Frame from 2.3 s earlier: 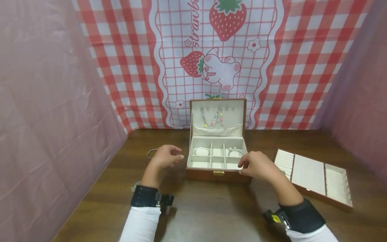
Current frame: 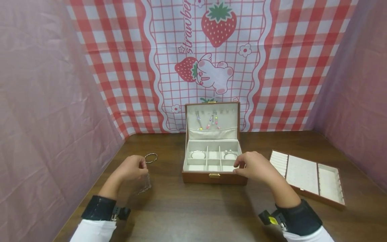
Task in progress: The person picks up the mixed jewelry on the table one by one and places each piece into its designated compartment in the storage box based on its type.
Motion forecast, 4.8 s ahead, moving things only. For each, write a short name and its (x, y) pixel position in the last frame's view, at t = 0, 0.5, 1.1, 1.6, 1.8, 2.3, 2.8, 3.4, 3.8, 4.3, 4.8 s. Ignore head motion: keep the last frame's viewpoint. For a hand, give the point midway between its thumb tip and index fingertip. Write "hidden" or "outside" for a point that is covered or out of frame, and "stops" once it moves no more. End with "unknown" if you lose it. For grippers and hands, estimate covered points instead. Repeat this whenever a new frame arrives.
silver chain necklace: (146, 184) (160, 172) (193, 165) (210, 165) (210, 164) (216, 166) (232, 171) (222, 173) (203, 169) (210, 173) (215, 170)
left hand: (149, 171) (161, 160) (197, 150) (212, 150) (214, 153) (219, 161) (229, 166) (215, 153) stops
right hand: (237, 170) (229, 169) (208, 156) (218, 153) (221, 151) (226, 145) (226, 146) (232, 153) (221, 164) (216, 155) (218, 150)

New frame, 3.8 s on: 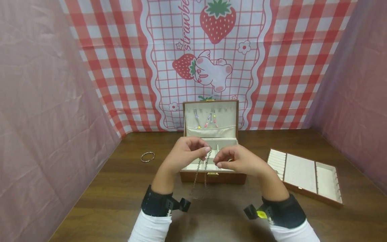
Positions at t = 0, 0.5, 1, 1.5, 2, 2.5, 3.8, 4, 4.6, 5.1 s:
silver chain necklace: (202, 169) (209, 173) (215, 170) (220, 165) (232, 151) (238, 138) (222, 124) stops
left hand: (212, 150) (213, 150) (214, 150) (218, 150) (201, 152) (187, 159) stops
right hand: (219, 163) (214, 154) (217, 149) (220, 139) (233, 125) (239, 110) (225, 100) (225, 104) (230, 107) (232, 108)

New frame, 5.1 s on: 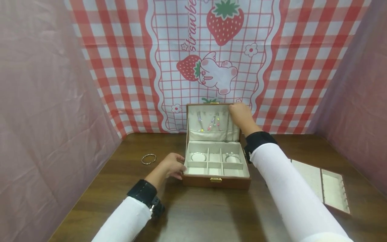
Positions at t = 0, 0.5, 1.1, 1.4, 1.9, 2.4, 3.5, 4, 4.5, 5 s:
left hand: (189, 165) (190, 165) (189, 165) (189, 165) (189, 165) (189, 165) (189, 165) (190, 156) (216, 135) (220, 133)
right hand: (237, 112) (241, 118) (243, 133) (238, 136) (230, 138) (234, 135) (235, 138) (236, 132) (240, 126) (237, 123)

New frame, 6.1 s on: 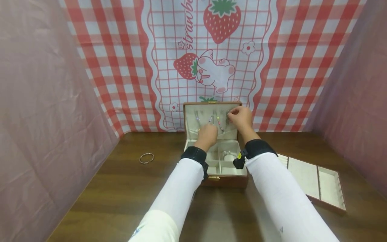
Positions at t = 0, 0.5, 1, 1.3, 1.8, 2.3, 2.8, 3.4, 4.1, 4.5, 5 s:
left hand: (217, 135) (217, 134) (217, 135) (215, 138) (211, 137) (203, 151) (189, 159) (169, 155) (151, 156) (152, 165) (154, 161)
right hand: (233, 115) (234, 123) (235, 123) (234, 125) (230, 135) (231, 149) (234, 163) (234, 170) stops

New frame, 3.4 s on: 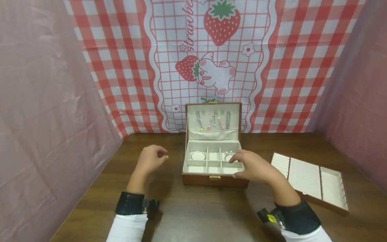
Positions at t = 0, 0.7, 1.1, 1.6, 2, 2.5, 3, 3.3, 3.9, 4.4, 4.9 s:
twisted silver bangle: (149, 158) (149, 158) (150, 158) (152, 158) (152, 158) (160, 150) (174, 150) (186, 150) (213, 157) (219, 156) (221, 152)
left hand: (171, 155) (154, 157) (154, 165) (157, 161) (158, 160) (168, 151) (181, 150) (193, 149) (218, 157) (227, 157) (219, 147)
right hand: (235, 169) (237, 168) (237, 168) (238, 167) (238, 168) (238, 168) (238, 168) (236, 168) (227, 156) (229, 155) (232, 151)

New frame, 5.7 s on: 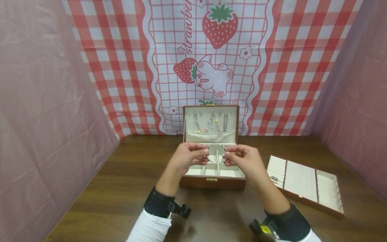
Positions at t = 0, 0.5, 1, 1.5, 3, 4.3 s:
twisted silver bangle: (216, 153) (213, 149) (197, 149) (191, 154) hidden hidden
left hand: (212, 150) (208, 146) (196, 144) (190, 149) (196, 166) (196, 168)
right hand: (229, 152) (232, 148) (245, 154) (246, 169) stops

